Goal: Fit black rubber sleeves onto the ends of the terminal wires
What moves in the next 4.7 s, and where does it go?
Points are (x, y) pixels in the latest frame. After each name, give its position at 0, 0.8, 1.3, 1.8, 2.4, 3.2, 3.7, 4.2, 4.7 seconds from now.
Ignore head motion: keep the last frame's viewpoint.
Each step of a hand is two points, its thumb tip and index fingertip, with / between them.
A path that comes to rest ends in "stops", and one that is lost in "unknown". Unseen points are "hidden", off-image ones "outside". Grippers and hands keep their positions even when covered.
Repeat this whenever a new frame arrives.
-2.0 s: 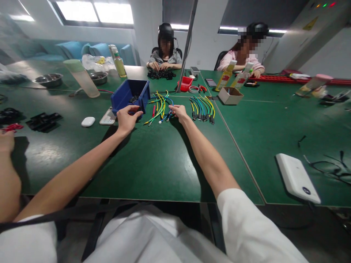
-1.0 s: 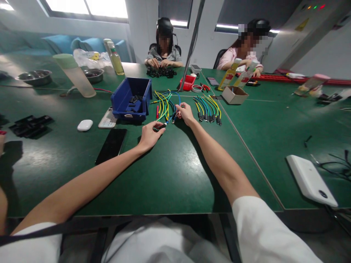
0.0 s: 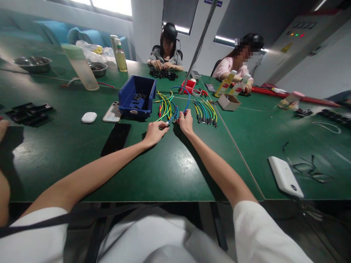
blue terminal wire: (188, 101) (198, 108) (204, 107) (203, 101) (199, 104) (200, 99) (200, 98) (198, 99) (197, 99)
black rubber sleeve: (163, 127) (167, 130) (169, 132) (169, 132) (171, 134) (172, 135) stops
left hand: (169, 129)/(169, 127) (170, 133)/(171, 131) (171, 134)/(172, 132) (171, 134)/(172, 133) (173, 137)/(174, 136) stops
right hand: (180, 112)/(182, 114) (188, 124)/(190, 127) (191, 125)/(193, 128) (190, 126)/(192, 128) (188, 127)/(190, 129) (186, 128)/(189, 129) (186, 129)/(189, 130) stops

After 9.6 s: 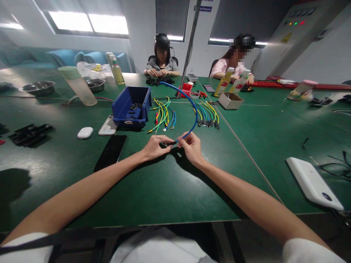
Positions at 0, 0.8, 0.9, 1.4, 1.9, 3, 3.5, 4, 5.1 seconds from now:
blue terminal wire: (194, 104) (204, 107) (205, 113) (208, 114) (209, 110) (210, 112) (211, 113) (210, 123) (200, 109)

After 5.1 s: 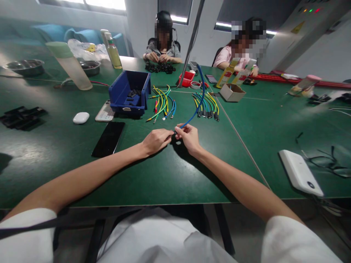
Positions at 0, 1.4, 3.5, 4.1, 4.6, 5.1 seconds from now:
blue terminal wire: (202, 98) (188, 107) hidden hidden hidden (231, 106)
black rubber sleeve: (174, 132) (176, 132) hidden hidden hidden (223, 118)
right hand: (175, 127)/(177, 127) (177, 129)/(180, 118) unknown

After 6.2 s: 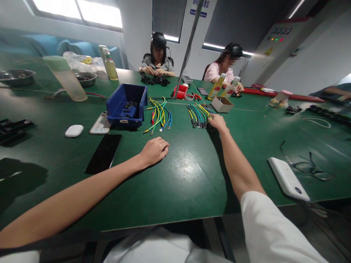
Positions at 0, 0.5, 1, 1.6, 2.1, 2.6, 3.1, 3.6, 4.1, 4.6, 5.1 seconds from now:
blue terminal wire: (213, 111) (213, 112) (213, 111) (219, 117) stops
black rubber sleeve: (209, 124) (211, 126) (213, 126) (216, 129) stops
left hand: (167, 148)/(169, 148) (167, 148)/(169, 148) (167, 148)/(169, 148) (167, 148)/(169, 149) (167, 148)/(169, 148) (167, 148)/(168, 148) (167, 147)/(169, 147) (162, 136)/(163, 136) (135, 111)/(134, 109) (134, 117)/(135, 118) (137, 117)/(135, 116)
right hand: (209, 119)/(209, 115) (213, 120)/(212, 118) (214, 119)/(216, 118) (223, 124)/(223, 122) (223, 116)/(224, 115) (186, 107)/(186, 108) (168, 112)/(169, 113) (167, 115)/(170, 117) (169, 116)/(170, 117) stops

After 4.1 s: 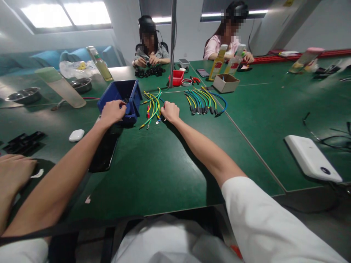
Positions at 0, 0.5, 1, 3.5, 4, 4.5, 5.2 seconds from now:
teal-blue terminal wire: hidden hidden hidden (163, 100) (167, 96) (167, 99) (171, 99)
left hand: (126, 108)/(126, 106) (128, 114)/(130, 115) (131, 114)/(129, 112) unknown
right hand: (163, 107)/(165, 108) (165, 106)/(166, 107) (165, 106)/(165, 106) (162, 105)/(165, 110) (165, 102)/(168, 101) (165, 103)/(170, 101) (170, 104)/(171, 109)

